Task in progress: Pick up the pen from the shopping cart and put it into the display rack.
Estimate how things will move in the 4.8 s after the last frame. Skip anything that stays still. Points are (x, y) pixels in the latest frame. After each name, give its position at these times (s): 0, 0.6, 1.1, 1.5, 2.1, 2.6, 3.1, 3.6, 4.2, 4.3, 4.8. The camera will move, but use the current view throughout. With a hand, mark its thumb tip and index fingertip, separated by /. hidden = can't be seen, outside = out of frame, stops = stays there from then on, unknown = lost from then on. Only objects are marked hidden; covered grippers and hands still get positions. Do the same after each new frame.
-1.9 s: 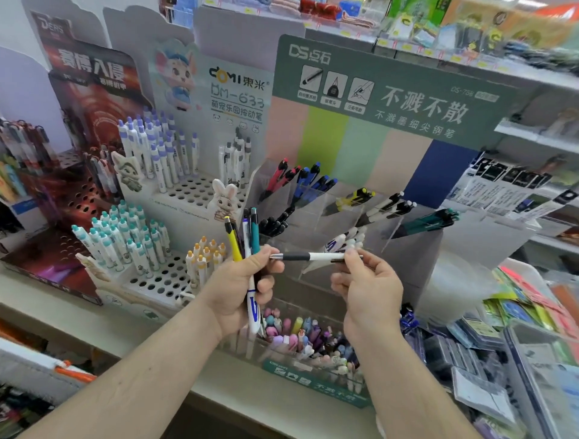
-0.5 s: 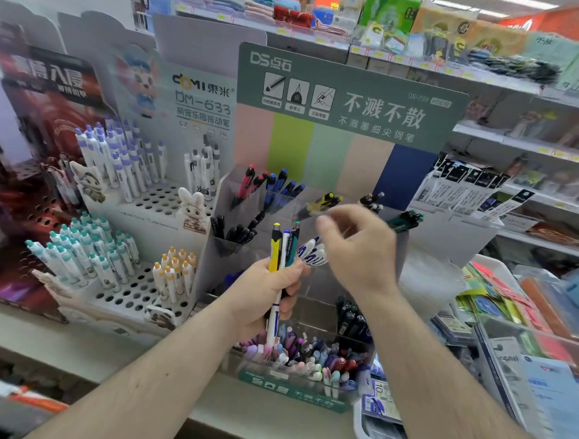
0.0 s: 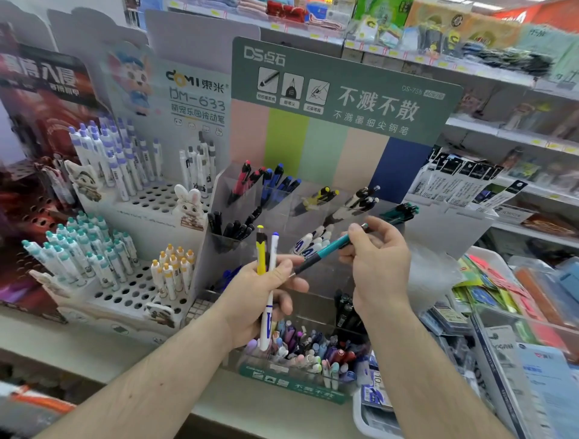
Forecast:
teal pen with black grip: (329, 249) (438, 208) (384, 218) (391, 218) hidden hidden hidden hidden hidden hidden hidden
white pen with blue markings: (270, 294) (300, 275) (298, 281) (290, 275) (283, 250) (315, 229) (295, 249) hidden hidden hidden hidden
purple pen with black grip: hidden hidden hidden hidden hidden hidden hidden (240, 296) (277, 254) (286, 252) (403, 254)
yellow pen with black grip: (261, 261) (286, 246) (285, 250) (272, 245) (231, 257) (220, 267) (217, 275) (231, 293) (204, 266) (215, 264) (280, 269)
left hand: (292, 263)/(302, 260) (316, 244)/(332, 250) (315, 252)/(327, 254) (299, 241)/(312, 249) (241, 228)/(258, 235) (243, 250)/(255, 252) (239, 255)/(251, 258) (263, 278)/(262, 287) (231, 246)/(254, 245) (236, 246)/(263, 242) (309, 277)/(325, 272)
right hand: (354, 225)/(361, 219) (474, 203)/(497, 206) (404, 200)/(405, 193) (322, 243)/(326, 257) (310, 278)/(311, 272) (347, 224)/(354, 214) (315, 224)/(309, 224) (232, 262)/(233, 268) (305, 239)/(312, 243) (317, 242)/(319, 246) (442, 249)/(451, 254)

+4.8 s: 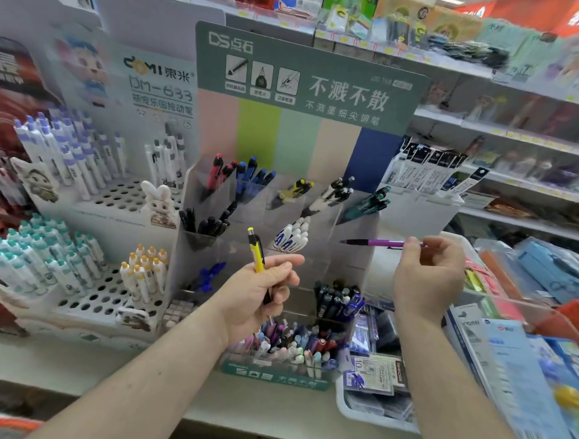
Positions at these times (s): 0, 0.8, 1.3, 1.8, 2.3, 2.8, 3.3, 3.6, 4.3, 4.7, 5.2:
purple pen with black grip: (380, 243) hidden hidden hidden hidden (353, 268) hidden hidden hidden hidden hidden
yellow pen with black grip: (260, 264) (271, 276) (289, 253) (317, 186) (290, 187) hidden hidden hidden hidden hidden hidden
left hand: (289, 270)/(305, 265) (297, 297)/(310, 299) (257, 259)/(277, 256) (232, 231)/(258, 228) (222, 249)/(246, 244) (214, 265)/(236, 259) (31, 409)/(70, 384) outside outside outside outside
right hand: (416, 237)/(424, 241) (301, 248)/(302, 232) (317, 231)/(327, 230) (364, 181)/(370, 181) (298, 178)/(296, 169) (258, 205)/(255, 186) (42, 372)/(29, 371) outside outside outside outside

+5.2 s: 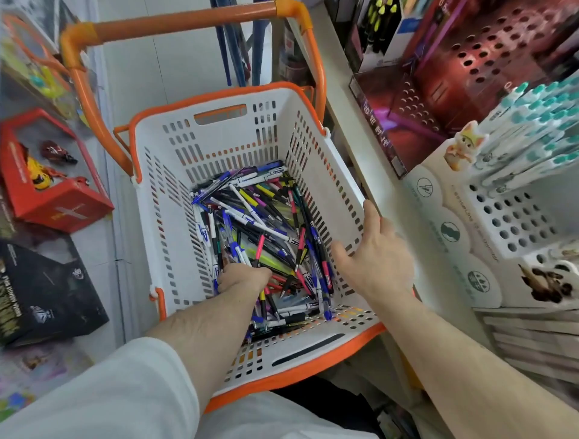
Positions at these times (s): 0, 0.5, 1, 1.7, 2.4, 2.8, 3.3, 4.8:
bunch of assorted pens: (252, 272) (241, 254) (232, 218) (256, 192) (274, 210) (279, 218) (273, 221) (242, 239)
pink pen with black grip: hidden hidden (216, 187) (216, 155) (251, 201) (260, 220) (246, 214) (350, 183)
blue pen with black grip: hidden hidden hidden hidden (228, 159) (249, 167) (238, 172) (337, 203)
left hand: (272, 274)/(245, 280) (255, 258)/(239, 251) (256, 225)/(242, 222) (293, 199)/(293, 183) (308, 232)/(300, 184) (318, 250)/(316, 212) (305, 239)/(303, 225) (259, 226)/(257, 204)
right hand: (336, 235)/(371, 199) (335, 236)/(367, 203) (342, 232)/(374, 198) (306, 219)/(272, 240) (284, 228)/(273, 223) (287, 226)/(278, 209) (286, 229)/(276, 222) (320, 184)/(319, 193)

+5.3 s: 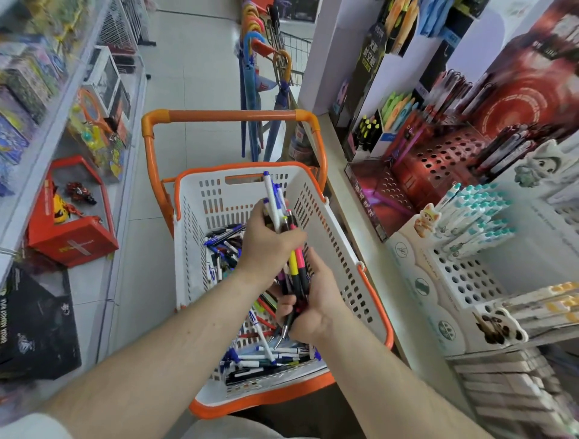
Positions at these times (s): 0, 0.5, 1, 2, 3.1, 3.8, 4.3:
bunch of assorted pens: (286, 240) (286, 249) (288, 270) (537, 342) outside outside outside
pink pen with black grip: (347, 249) (349, 264) (351, 280) outside outside outside outside
blue pen with black grip: (335, 259) (335, 271) (335, 284) (560, 336) outside outside outside
pink pen with black grip: (299, 260) (304, 243) (297, 267) (543, 339) outside outside outside
clear pen with blue cap: hidden hidden hidden (562, 282) outside outside outside
left hand: (302, 233)/(291, 212) (318, 260)/(302, 244) (306, 280)/(305, 282) outside/(557, 353) outside outside outside
right hand: (301, 244)/(274, 269) (296, 250)/(280, 253) (337, 249)/(318, 262) outside outside outside outside

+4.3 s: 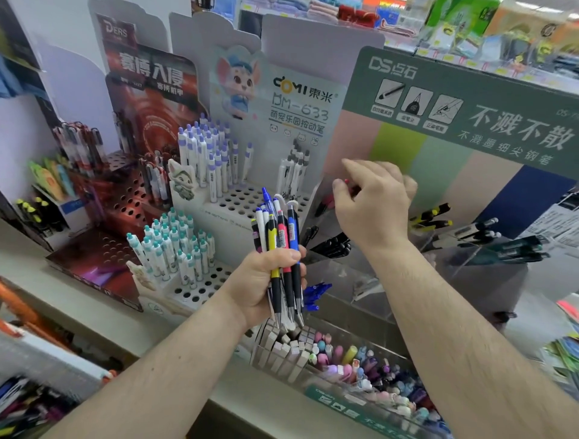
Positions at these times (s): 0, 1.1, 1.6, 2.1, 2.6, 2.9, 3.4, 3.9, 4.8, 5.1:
bunch of assorted pens: (280, 261) (303, 269) (306, 273) (307, 279) (314, 286) (305, 283) (290, 272) (286, 273) (291, 286) (274, 277)
blue pen with black grip: (294, 249) (405, 230) (407, 199) hidden hidden hidden hidden hidden hidden hidden
pink pen with black grip: (285, 258) (309, 269) (312, 273) (316, 280) (329, 296) (360, 256) (398, 160) (339, 194) hidden hidden
clear pen with blue cap: (270, 206) (304, 218) (306, 222) (311, 228) (328, 242) (315, 249) (293, 244) (292, 241) (322, 240) (332, 240)
left hand: (303, 263)/(306, 257) (330, 270)/(324, 250) (331, 271)/(326, 253) (335, 282)/(330, 269) (346, 284)/(347, 281) (334, 280)/(326, 272) (318, 266)/(309, 256) (314, 277)/(309, 257) (320, 285)/(319, 279) (301, 267)/(295, 255)
right hand: (340, 178)/(341, 167) (450, 224)/(469, 220) (440, 189)/(447, 176) (398, 193)/(406, 192) (328, 250)/(329, 257) (373, 220)/(396, 215) (433, 148)/(451, 146) (355, 167)/(352, 167) (324, 200)/(322, 207) (358, 214)/(355, 214)

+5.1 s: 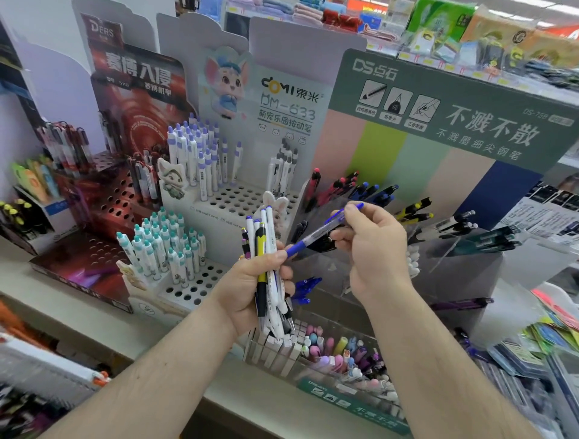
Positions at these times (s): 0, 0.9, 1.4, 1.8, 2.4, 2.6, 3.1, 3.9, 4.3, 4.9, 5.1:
bunch of assorted pens: (267, 270) (231, 269) (238, 277) (253, 283) (256, 276) (259, 275) (252, 263) (313, 278) (314, 292) (309, 291) (306, 289)
clear pen with blue cap: (322, 231) (325, 255) (293, 288) (290, 292) hidden hidden hidden hidden hidden hidden hidden
white pen with blue markings: hidden hidden hidden (261, 278) (264, 271) (267, 271) (320, 255) (423, 255) (377, 267) hidden hidden
left hand: (293, 259)/(286, 249) (239, 243)/(250, 242) (250, 256)/(257, 255) (277, 279)/(275, 263) (274, 272)/(272, 256) (279, 267)/(275, 254) (271, 254)/(272, 237) (335, 290)/(338, 265) (336, 304)/(339, 278) (337, 278)/(331, 271) (331, 269)/(328, 265)
right hand: (346, 208)/(343, 208) (354, 244)/(352, 236) (298, 273)/(296, 268) (301, 267)/(297, 261) (275, 292)/(275, 296) (283, 291)/(285, 303) (335, 292)/(341, 290) (456, 248)/(466, 236) (395, 249)/(395, 240) (328, 291)/(332, 299) (308, 319)/(322, 306)

